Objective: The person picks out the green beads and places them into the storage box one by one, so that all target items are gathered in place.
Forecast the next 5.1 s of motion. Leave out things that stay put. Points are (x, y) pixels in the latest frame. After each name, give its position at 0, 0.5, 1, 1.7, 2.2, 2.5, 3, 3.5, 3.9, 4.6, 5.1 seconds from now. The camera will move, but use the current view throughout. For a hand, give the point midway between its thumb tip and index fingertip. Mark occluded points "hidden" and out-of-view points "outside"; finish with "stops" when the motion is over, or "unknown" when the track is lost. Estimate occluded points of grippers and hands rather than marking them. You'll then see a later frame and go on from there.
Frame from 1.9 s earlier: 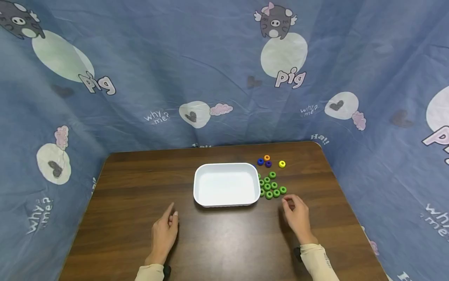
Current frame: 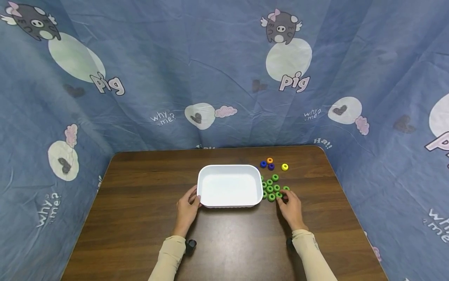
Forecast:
green bead: (279, 195) (279, 195) (279, 195) (280, 195) (271, 183) stops
right hand: (271, 194) (271, 194) (271, 193) (272, 193) (268, 183) (267, 184) (263, 190) (262, 195) (261, 197) (262, 196) (264, 189)

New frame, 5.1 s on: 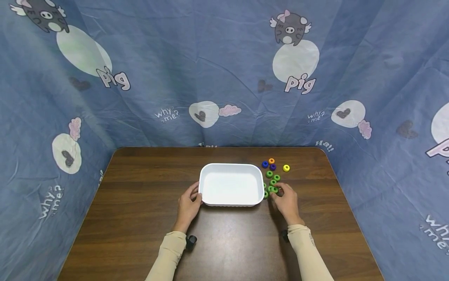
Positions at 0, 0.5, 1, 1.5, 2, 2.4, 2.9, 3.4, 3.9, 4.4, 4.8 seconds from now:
green bead: (274, 190) (269, 182) (256, 180) (244, 182) (241, 185) stops
right hand: (265, 189) (261, 181) (247, 179) (236, 181) (233, 184) (233, 186) (233, 188) (232, 187) (240, 173) (268, 173) (276, 181)

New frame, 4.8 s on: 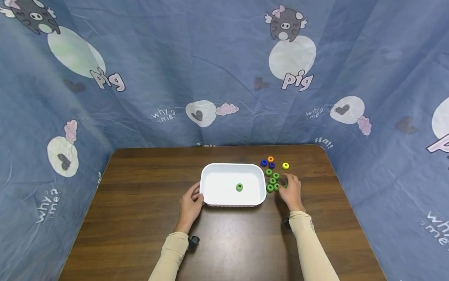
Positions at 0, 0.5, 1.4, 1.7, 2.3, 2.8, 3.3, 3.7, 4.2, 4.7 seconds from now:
green bead: (286, 189) (286, 189) (284, 192) (284, 192) (286, 184) (283, 177) (273, 174) (255, 174) (240, 180) (228, 186)
right hand: (275, 179) (273, 182) (275, 190) (275, 189) (277, 182) (274, 175) (262, 171) (246, 173) (230, 180) (220, 186)

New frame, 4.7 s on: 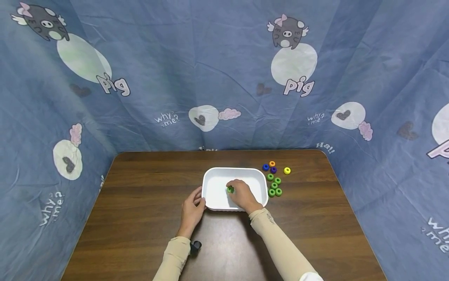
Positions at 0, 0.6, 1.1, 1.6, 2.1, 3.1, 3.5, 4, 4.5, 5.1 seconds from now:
right hand: (222, 190) (221, 192) (223, 187) (255, 174) (274, 184) (271, 189) stops

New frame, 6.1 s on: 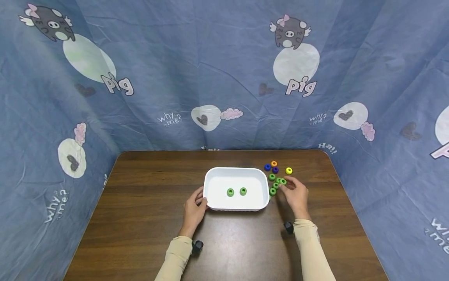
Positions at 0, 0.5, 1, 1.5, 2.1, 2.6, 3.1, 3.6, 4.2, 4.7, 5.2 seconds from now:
green bead: (283, 181) (271, 181) (259, 182) (251, 184) (248, 188) (247, 190) (245, 191) (245, 191) stops
right hand: (275, 181) (262, 179) (252, 180) (244, 184) (240, 188) (239, 190) (238, 190) (238, 190) (253, 174) (264, 186) (261, 193)

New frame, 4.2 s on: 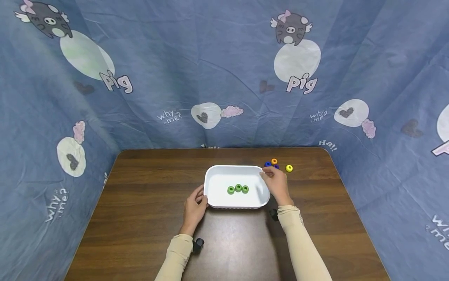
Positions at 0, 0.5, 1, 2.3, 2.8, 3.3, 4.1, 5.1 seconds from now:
green bead: hidden (269, 195) (269, 195) (268, 196) (269, 196) (274, 191) (265, 180) (239, 188)
right hand: (254, 172) (264, 184) (261, 191) (259, 196) (260, 196) (265, 190) (257, 179) (230, 188)

